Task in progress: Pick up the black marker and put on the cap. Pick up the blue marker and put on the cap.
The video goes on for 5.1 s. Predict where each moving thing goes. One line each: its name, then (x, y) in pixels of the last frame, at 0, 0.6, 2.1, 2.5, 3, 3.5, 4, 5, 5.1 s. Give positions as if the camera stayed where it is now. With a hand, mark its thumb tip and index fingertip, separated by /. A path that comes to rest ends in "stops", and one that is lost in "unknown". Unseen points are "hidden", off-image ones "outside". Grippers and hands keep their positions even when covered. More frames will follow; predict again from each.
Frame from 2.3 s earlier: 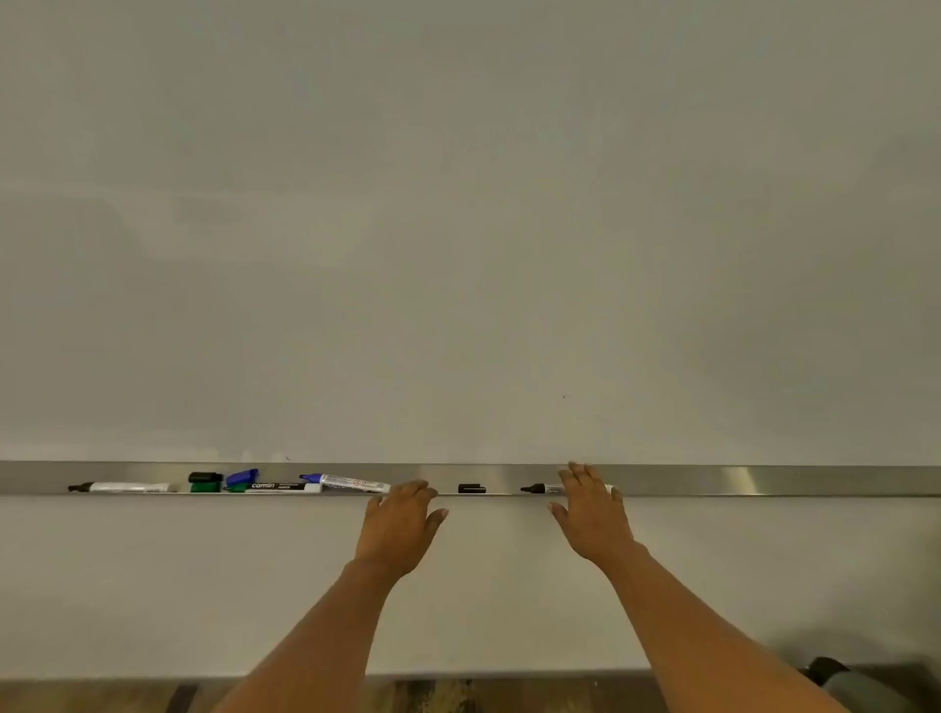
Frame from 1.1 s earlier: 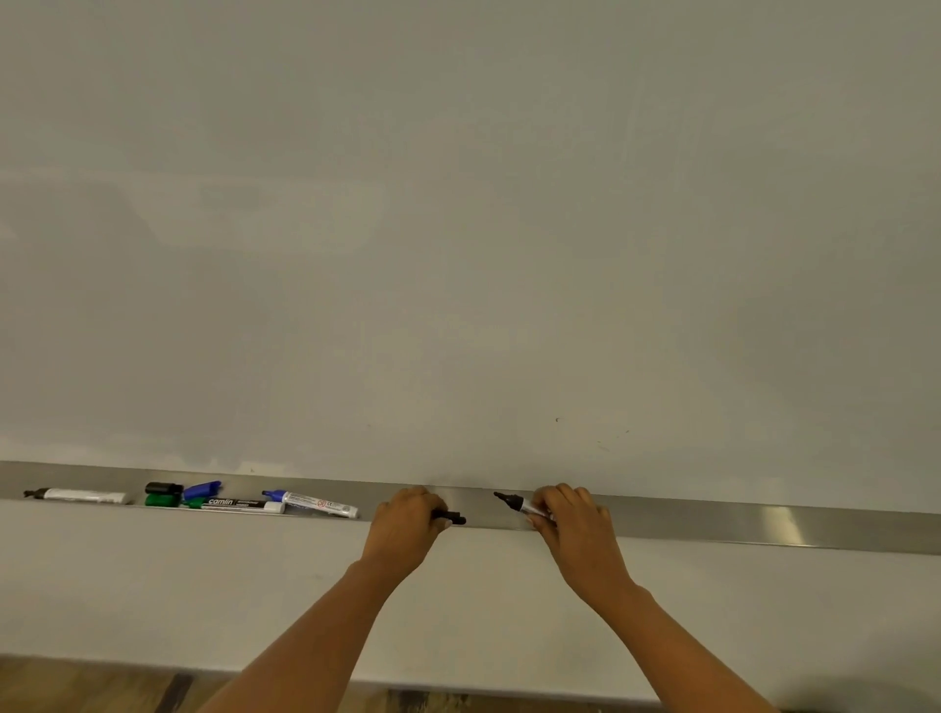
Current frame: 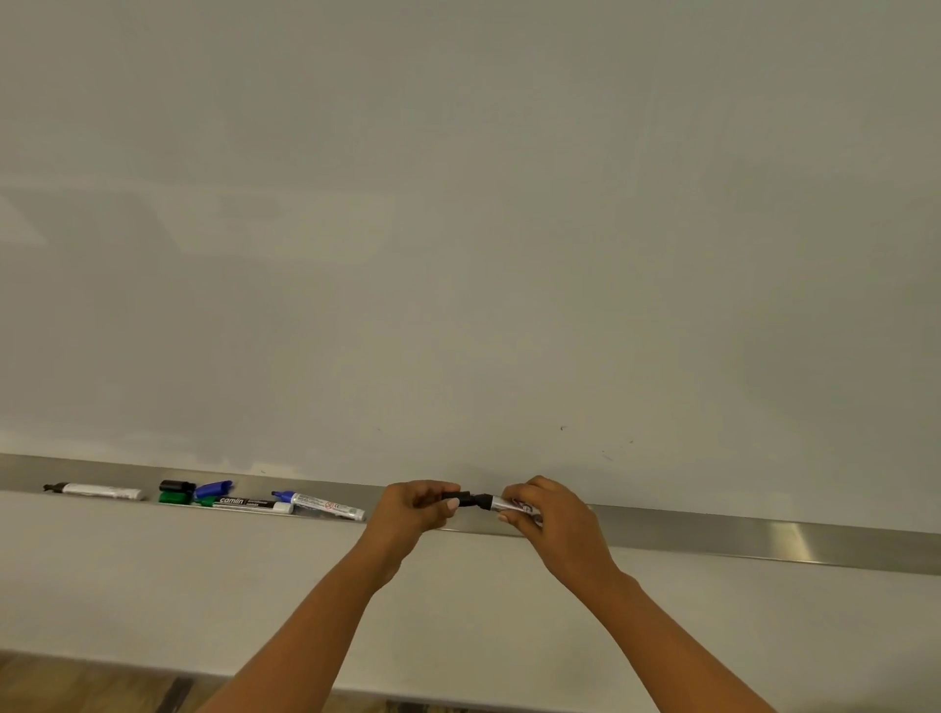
black marker with silver-white barrel: (513, 507) (490, 498) (481, 480) (498, 504) (518, 526) (538, 531) stops
black marker cap: (459, 498) (456, 482) (462, 463) (469, 489) (485, 522) stops
left hand: (457, 501)/(464, 486) (444, 457)/(449, 453) (455, 436)/(467, 439) (452, 475)/(448, 470) (442, 546)/(424, 504) (408, 543)/(386, 505) (304, 529)/(287, 501) (212, 478)/(225, 463) (213, 479)/(227, 465)
right hand: (499, 505)/(498, 490) (476, 497)/(474, 477) (474, 468)/(483, 508) (491, 496)/(489, 495) (528, 519)/(507, 505) (472, 514)/(457, 502) (350, 507)/(346, 493) (328, 499)/(328, 492) (330, 499)/(331, 494)

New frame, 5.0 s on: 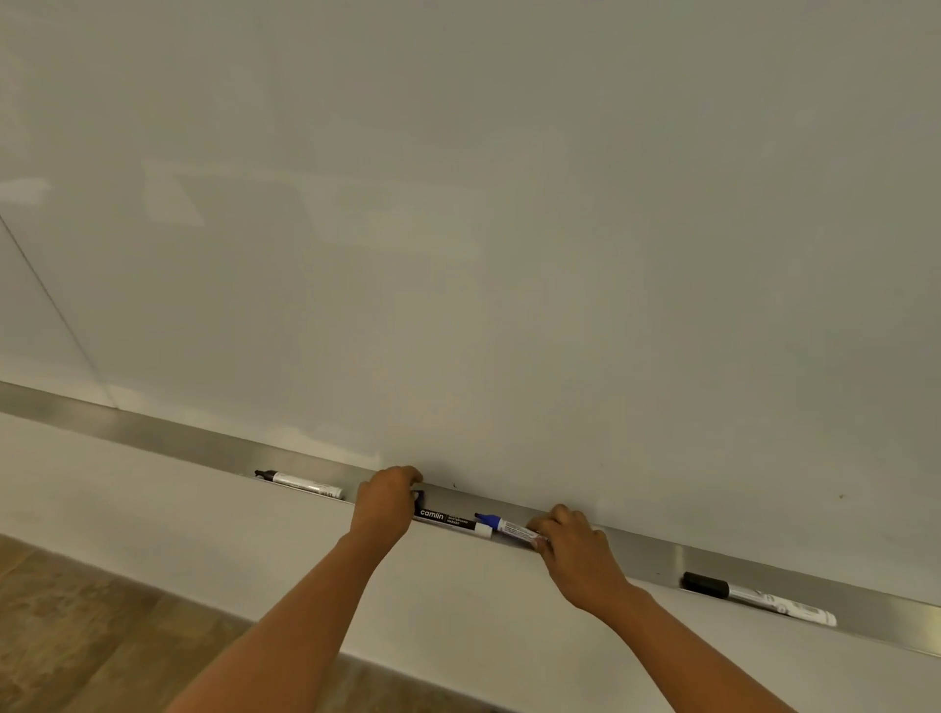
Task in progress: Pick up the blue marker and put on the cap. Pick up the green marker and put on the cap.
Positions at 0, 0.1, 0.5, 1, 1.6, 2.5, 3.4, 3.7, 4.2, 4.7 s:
blue marker: (519, 532) (521, 533) (529, 522) (519, 504) (511, 496) (482, 464) (525, 501) (535, 522) (549, 542) (549, 542)
blue marker cap: (416, 497) (416, 497) (417, 492) (426, 487) (467, 485) (459, 447) (493, 488) (501, 509) hidden hidden
left hand: (410, 487)/(417, 471) (409, 487)/(417, 473) (406, 493)/(413, 485) (434, 486)/(437, 473) (472, 487)/(481, 472) (445, 425)/(454, 423) (452, 460)/(456, 459) (433, 489)/(444, 484) (389, 488)/(401, 494) (371, 487)/(378, 473)
right hand: (533, 529)/(525, 518) (534, 529)/(527, 520) (546, 529)/(538, 521) (542, 503)/(527, 498) (537, 494)/(520, 487) (477, 483)/(483, 472) (531, 497)/(527, 500) (541, 518)/(535, 521) (464, 524)/(453, 503) (459, 520)/(460, 507)

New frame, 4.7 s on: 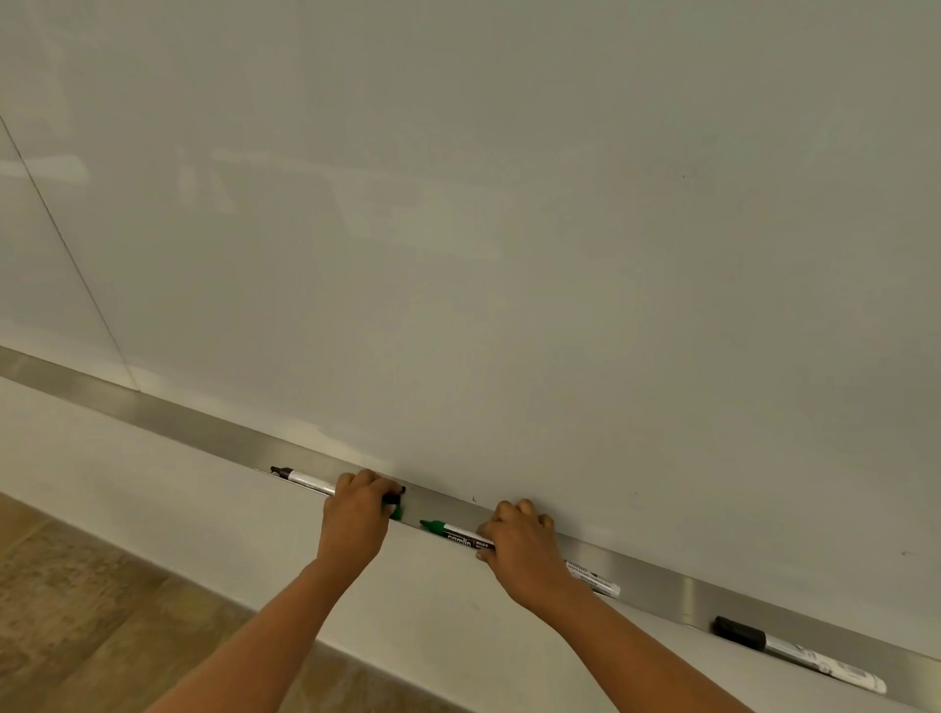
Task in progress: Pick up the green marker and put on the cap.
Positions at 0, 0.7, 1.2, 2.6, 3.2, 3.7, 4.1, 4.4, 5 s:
green marker: (466, 538) (476, 518) (471, 507) (450, 502) (460, 503) (463, 507) (467, 506) (462, 496) (527, 531)
green marker cap: (396, 512) (385, 507) (406, 475) (422, 468) (431, 466) (432, 460) (434, 470) (430, 465) (489, 515)
left hand: (388, 494)/(397, 480) (393, 504)/(394, 488) (400, 467)/(407, 467) (408, 449)/(412, 448) (418, 445)/(422, 446) (419, 444)/(426, 438) (423, 451)/(425, 450) (419, 449)/(423, 446) (400, 513)/(412, 512)
right hand: (478, 538)/(480, 524) (488, 524)/(488, 512) (481, 516)/(476, 510) (464, 493)/(456, 520) (471, 495)/(455, 517) (474, 496)/(448, 518) (474, 496)/(457, 517) (471, 489)/(459, 502) (549, 538)/(537, 516)

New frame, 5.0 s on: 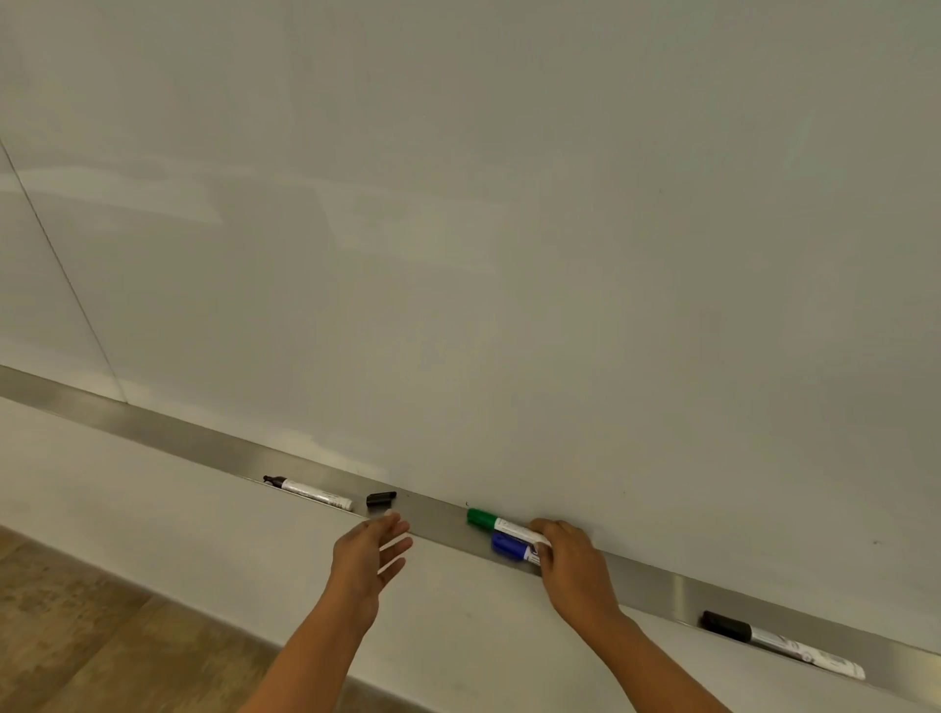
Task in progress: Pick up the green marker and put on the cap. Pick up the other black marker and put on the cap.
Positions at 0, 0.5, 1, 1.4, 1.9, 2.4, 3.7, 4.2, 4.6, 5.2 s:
green marker: (519, 532) (503, 540) (501, 537) (540, 549) stops
black marker with white barrel: (310, 491) (310, 491) (310, 491) (310, 491) (310, 491) (309, 491) (401, 501) (416, 515) (467, 535) (481, 527)
black marker cap: (381, 498) (381, 498) (382, 495) (435, 493) (439, 501) (453, 512) (484, 507) (476, 508) (488, 473) (455, 498)
left hand: (394, 518)/(405, 518) (376, 497)/(383, 503) (379, 494)/(383, 479) (438, 507)/(437, 493) (400, 504)/(396, 481) (314, 498)/(348, 490) (365, 493)/(362, 489) (387, 516)/(386, 517) (458, 563)/(465, 571) (448, 475)/(449, 472)
right hand: (540, 539)/(528, 519) (499, 546)/(489, 530) (489, 535)/(479, 532) (447, 500)/(444, 503) (440, 496)/(438, 497) (453, 502)/(450, 511) (477, 515)/(475, 498) (471, 509)/(470, 494) (470, 500)/(460, 498) (469, 513)/(462, 508)

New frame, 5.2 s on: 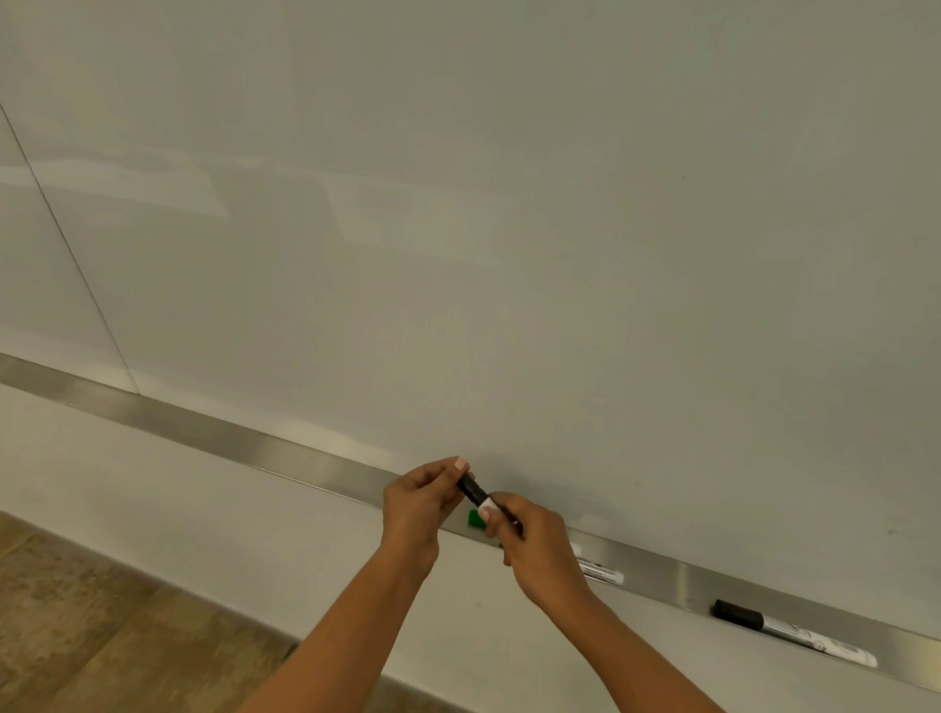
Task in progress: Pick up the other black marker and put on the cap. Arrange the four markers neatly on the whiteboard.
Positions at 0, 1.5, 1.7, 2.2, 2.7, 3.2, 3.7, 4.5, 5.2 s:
black marker with silver-white barrel: (798, 635) (798, 635) (798, 635) (798, 635) (798, 635) (798, 635) (798, 635) (791, 634) (817, 618)
black marker cap: (738, 615) (738, 615) (738, 615) (738, 615) (738, 615) (738, 615) (738, 615) (739, 616) (777, 609)
black marker with white barrel: (497, 516) (499, 529) (500, 530) (529, 516) (687, 565) (903, 640) outside outside outside
black marker cap: (470, 488) (466, 484) (467, 486) (494, 497) (637, 546) (829, 612) (915, 659) (940, 681) (940, 681)
left hand: (463, 465)/(464, 462) (460, 461)/(465, 458) (460, 462)/(465, 459) (463, 500)/(466, 493) (603, 570)/(604, 552) (745, 621)/(671, 577) (803, 634)/(672, 561) (841, 685)/(682, 566) (836, 683)/(683, 568)
right hand: (485, 503)/(478, 498) (479, 490)/(465, 507) (479, 494)/(466, 508) (519, 512)/(510, 494) (681, 565)/(667, 545) (883, 633)/(853, 607) outside/(929, 644) (851, 646)/(824, 609) (867, 630)/(845, 616)

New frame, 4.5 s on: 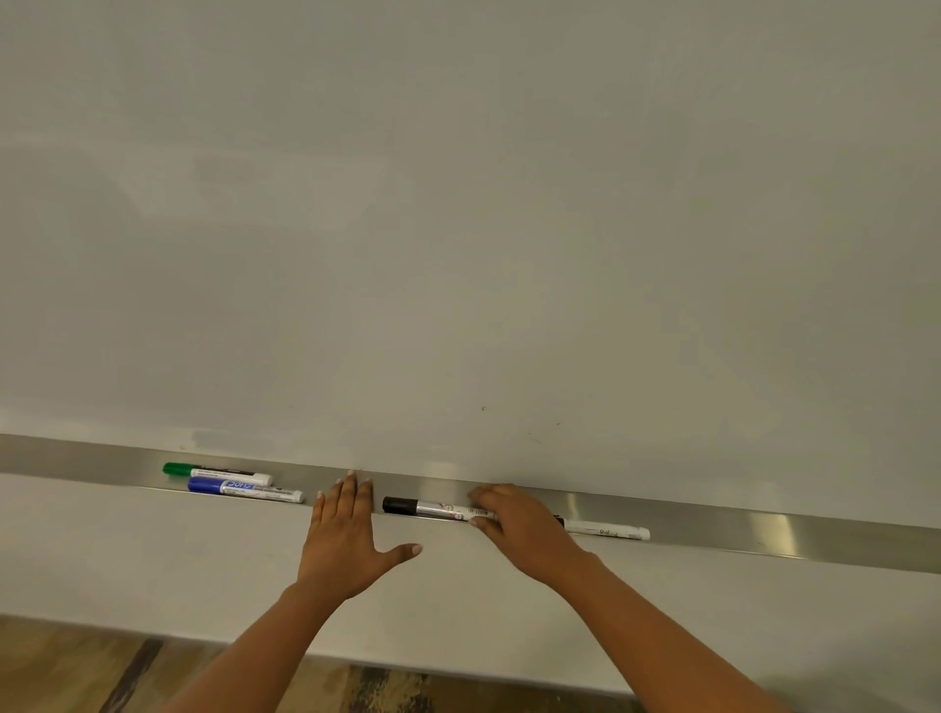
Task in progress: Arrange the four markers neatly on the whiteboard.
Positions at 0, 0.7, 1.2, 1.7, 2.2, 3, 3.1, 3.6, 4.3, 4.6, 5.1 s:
black marker with silver-white barrel: (447, 512) (486, 496) (581, 503) (581, 509) (582, 512) (611, 517) stops
black marker cap: (400, 506) (442, 494) (537, 499) (540, 505) stops
blue marker: (247, 491) (247, 491) (247, 491) (247, 491) (247, 491) (247, 491) (247, 491) (247, 491) (238, 489) (258, 491) (380, 476)
blue marker cap: (204, 485) (204, 485) (204, 485) (204, 485) (204, 485) (204, 485) (204, 485) (204, 485) (219, 487) (237, 490) (356, 475)
left hand: (420, 540)/(366, 475) (417, 538)/(367, 476) (422, 545)/(366, 480) (422, 548)/(366, 477) (421, 546)/(366, 479) (406, 548)/(367, 496) (383, 538)/(347, 514) (235, 520)/(177, 469) (226, 526)/(174, 476) (224, 525)/(175, 475) (225, 528)/(178, 484)
right hand: (471, 509)/(466, 485) (495, 495)/(488, 487) (594, 506)/(579, 493) (579, 509)/(571, 495) (581, 514)/(572, 499) (531, 506)/(528, 495) (505, 503)/(503, 494) (329, 502)/(323, 492) (283, 484)/(275, 480) (293, 485)/(292, 483) (416, 475)/(409, 467)

